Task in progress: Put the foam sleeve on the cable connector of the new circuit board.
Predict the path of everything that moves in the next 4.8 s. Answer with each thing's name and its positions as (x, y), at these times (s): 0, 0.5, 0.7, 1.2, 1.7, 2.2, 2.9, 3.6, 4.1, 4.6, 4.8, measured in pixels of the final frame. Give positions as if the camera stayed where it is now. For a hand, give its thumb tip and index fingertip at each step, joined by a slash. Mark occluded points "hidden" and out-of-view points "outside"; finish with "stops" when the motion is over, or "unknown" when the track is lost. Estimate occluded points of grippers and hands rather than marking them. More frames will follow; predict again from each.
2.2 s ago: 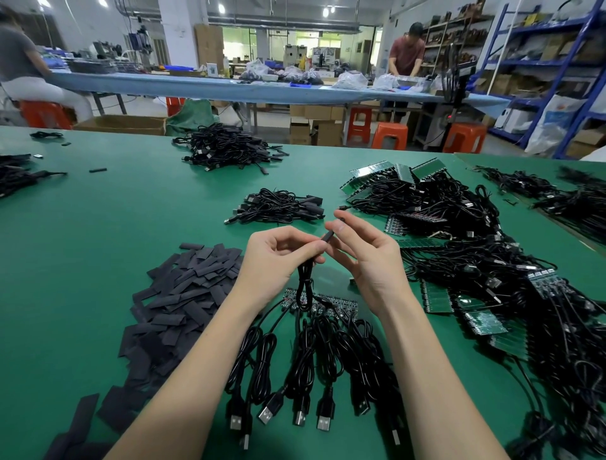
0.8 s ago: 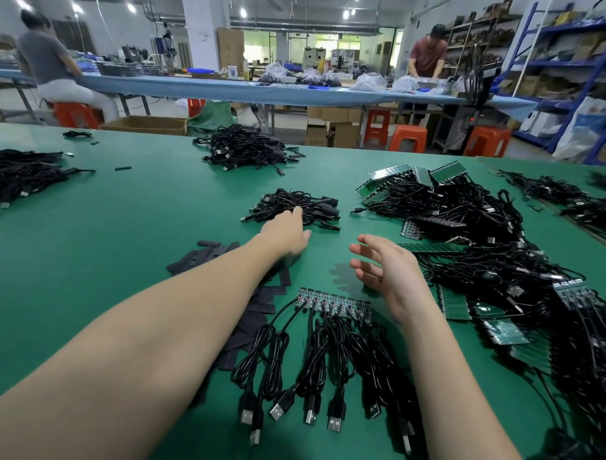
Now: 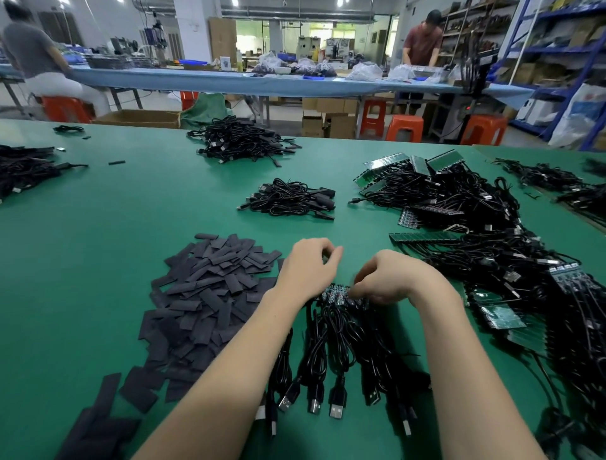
circuit board strip with black USB cables: (331, 337) (343, 330) (345, 328) (340, 328) (336, 324) (336, 336) (341, 344) stops
coiled black USB cable with small board: hidden (371, 320) (371, 317) (365, 316) (372, 306) (334, 288) (340, 277) (343, 287) (340, 285) stops
dark gray foam sleeve: hidden hidden hidden hidden hidden hidden hidden hidden (280, 277) (276, 209) (363, 182)
left hand: (340, 246)/(336, 262) (344, 214)/(337, 259) (343, 210)/(341, 258) (342, 207)/(340, 257) (346, 232)/(342, 255) (351, 257)/(343, 272) (331, 223)/(353, 237) (351, 232)/(356, 241) unknown
right hand: (349, 294)/(357, 294) (345, 260)/(355, 261) (347, 254)/(349, 258) (344, 250)/(338, 254) (373, 224)/(369, 219) (348, 210)/(346, 204) (366, 205)/(369, 202) (347, 210)/(341, 208) (281, 274)/(283, 255) (275, 208)/(271, 206) (355, 180)/(348, 177)

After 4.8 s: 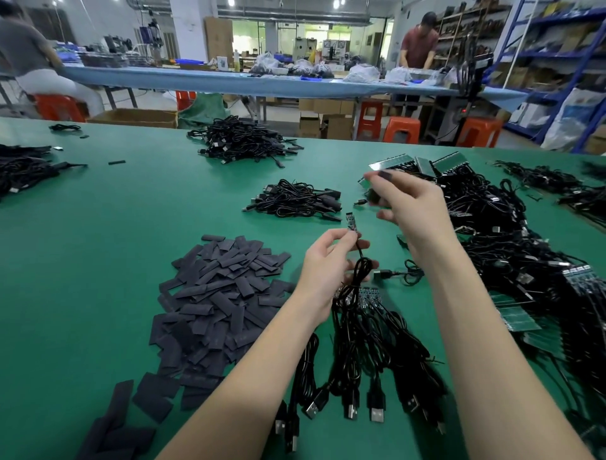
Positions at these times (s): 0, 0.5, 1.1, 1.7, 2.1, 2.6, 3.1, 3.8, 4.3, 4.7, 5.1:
coiled black USB cable with small board: (352, 287) (349, 304) (350, 305) (347, 306) (348, 304) (338, 287) (338, 284) (337, 282) (333, 284) stops
dark gray foam sleeve: (379, 184) (376, 231) (388, 235) (388, 227) (389, 228) (398, 228) (380, 218) (395, 224) (390, 231) stops
left hand: (353, 234)/(359, 237) (361, 241)/(368, 250) (366, 246)/(369, 257) (363, 244)/(368, 258) (367, 245)/(370, 260) (365, 247)/(360, 262) (361, 235)/(357, 251) (365, 242)/(366, 233) (373, 244)/(376, 241) (373, 241)/(376, 237) (372, 239)/(372, 234)
right hand: (370, 182)/(363, 178) (366, 228)/(365, 228) (373, 237)/(368, 235) (392, 220)/(384, 225) (392, 223)/(387, 227) (391, 235)/(383, 240) (365, 226)/(366, 228) (388, 222)/(384, 224) (396, 219)/(392, 219) (395, 224)/(390, 221) (383, 229)/(377, 229)

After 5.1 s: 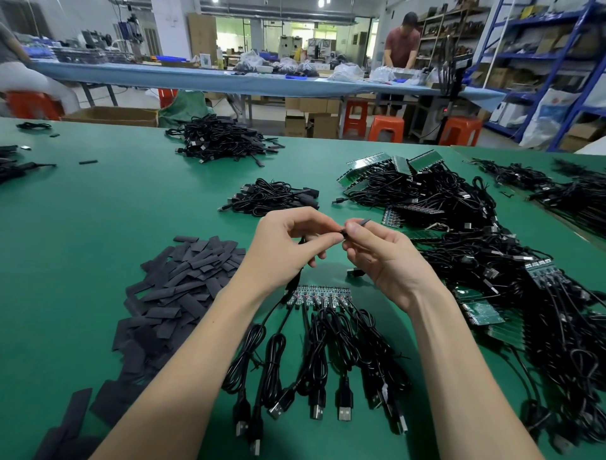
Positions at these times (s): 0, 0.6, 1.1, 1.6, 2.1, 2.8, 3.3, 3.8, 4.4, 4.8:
coiled black USB cable with small board: (294, 281) (292, 281) (297, 277) (296, 279) (294, 282) (322, 243) (276, 192) (272, 200) hidden hidden
dark gray foam sleeve: (357, 227) (357, 226) (343, 221) (341, 222) (339, 223) (368, 215) hidden hidden hidden hidden
left hand: (339, 237)/(339, 232) (341, 238)/(333, 239) (334, 232)/(330, 231) (333, 232)/(328, 232) (332, 233)/(326, 237) (328, 250)/(324, 234) (265, 201)/(264, 188) (312, 232)/(305, 234) (335, 251)/(320, 280) (331, 223)/(317, 268)
right hand: (349, 227)/(343, 227) (345, 231)/(338, 228) (350, 209)/(349, 194) (347, 207)/(347, 190) (343, 210)/(341, 197) (374, 207)/(377, 199) (363, 222)/(357, 226) (347, 243)/(342, 249) (334, 280)/(338, 281) (328, 272)/(333, 268)

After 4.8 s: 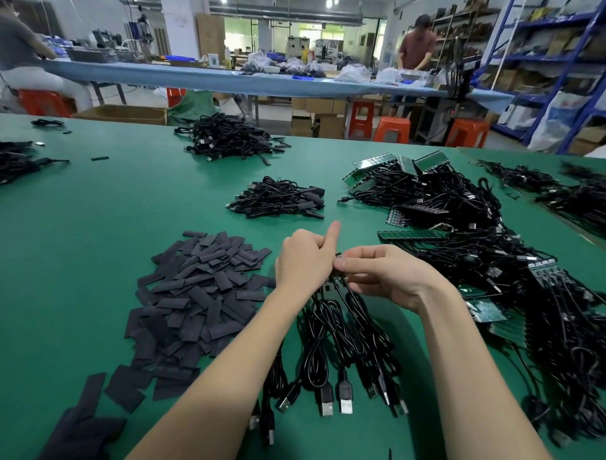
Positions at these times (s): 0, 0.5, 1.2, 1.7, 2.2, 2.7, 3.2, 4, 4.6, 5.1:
circuit board strip with black USB cables: (331, 332) (329, 331) (319, 342) stops
coiled black USB cable with small board: (360, 318) (359, 317) (372, 289) (364, 270) (347, 271) (347, 277) (327, 276) (321, 293) (320, 288) (320, 283)
left hand: (337, 221)/(322, 265) (340, 209)/(328, 258) (356, 232)/(362, 239) (345, 235)/(343, 230) (334, 231)/(333, 228) (338, 235)/(337, 234) (333, 233)/(331, 233) (321, 249)/(320, 251) unknown
right hand: (334, 267)/(338, 264) (338, 262)/(334, 260) (353, 227)/(358, 221) (358, 225)/(344, 250) (361, 278)/(359, 274) (357, 271)/(361, 271) (367, 281)/(367, 266) (304, 221)/(299, 225) (247, 248)/(248, 244) (303, 212)/(295, 207)

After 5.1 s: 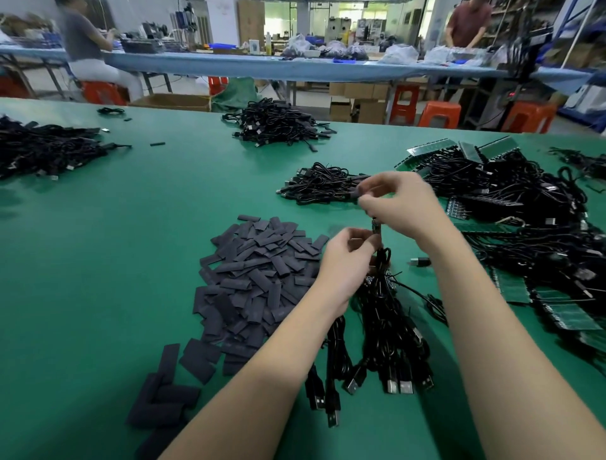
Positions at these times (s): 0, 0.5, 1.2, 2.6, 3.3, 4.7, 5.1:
coiled black USB cable with small board: (380, 275) (380, 276) (371, 279) (364, 280) (358, 282) (357, 280) (369, 273)
dark gray foam sleeve: (358, 194) (389, 221) (399, 211) (405, 211) (406, 223) (401, 227) (408, 221)
left hand: (376, 236)/(375, 238) (378, 237)/(376, 238) (376, 237)/(380, 237) (379, 238)/(384, 236) (375, 241)/(382, 240) (388, 249)/(384, 242) (401, 237)/(388, 229)
right hand: (366, 199)/(356, 194) (389, 223)/(390, 215) (402, 212)/(400, 202) (404, 217)/(401, 206) (411, 230)/(401, 219) (401, 231)/(390, 224) (408, 222)/(396, 219)

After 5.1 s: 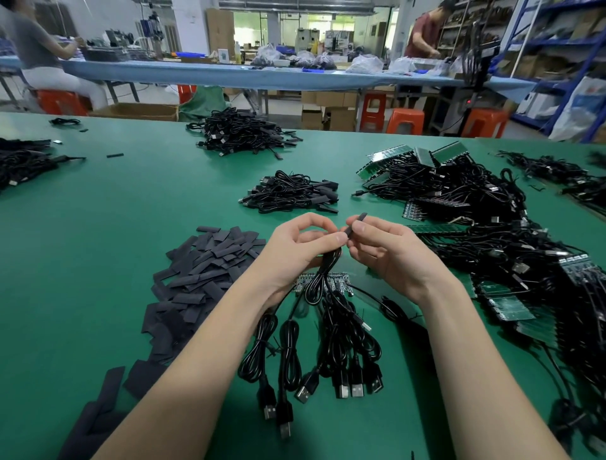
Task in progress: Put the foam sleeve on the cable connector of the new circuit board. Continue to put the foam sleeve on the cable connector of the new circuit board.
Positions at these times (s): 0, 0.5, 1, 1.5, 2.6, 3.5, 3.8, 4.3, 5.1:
coiled black USB cable with small board: (320, 277) (326, 274) (328, 270) (328, 266) (327, 270) (302, 180) (296, 185) (293, 192) hidden
dark gray foam sleeve: (355, 225) (361, 218) (356, 218) (347, 211) (349, 217) (329, 179) (328, 184) (327, 185) hidden
left hand: (348, 241)/(336, 234) (346, 231)/(346, 228) (346, 231)/(342, 230) (341, 226)/(338, 223) (350, 234)/(333, 220) (299, 178)/(296, 169) (286, 196)/(288, 187) (341, 241)/(332, 258) (340, 239)/(323, 268)
right hand: (355, 226)/(344, 223) (364, 217)/(354, 213) (356, 223)/(347, 218) (352, 207)/(348, 190) (358, 205)/(356, 195) (365, 218)/(369, 210) (355, 225)/(355, 219) (349, 261)/(347, 270) (349, 264)/(350, 265)

